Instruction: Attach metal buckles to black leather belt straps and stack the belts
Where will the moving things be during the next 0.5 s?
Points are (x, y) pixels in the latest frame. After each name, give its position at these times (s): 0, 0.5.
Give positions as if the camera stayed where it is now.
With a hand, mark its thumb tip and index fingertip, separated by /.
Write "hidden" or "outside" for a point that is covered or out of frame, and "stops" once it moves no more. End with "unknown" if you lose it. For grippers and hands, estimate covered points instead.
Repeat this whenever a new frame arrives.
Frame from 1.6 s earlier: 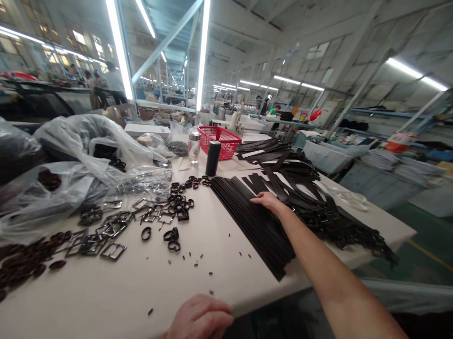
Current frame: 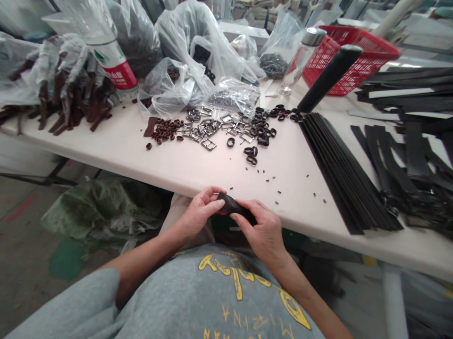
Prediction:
left hand: (225, 201)/(224, 194) (240, 211)/(242, 213)
right hand: (234, 213)/(234, 206) (241, 213)/(239, 215)

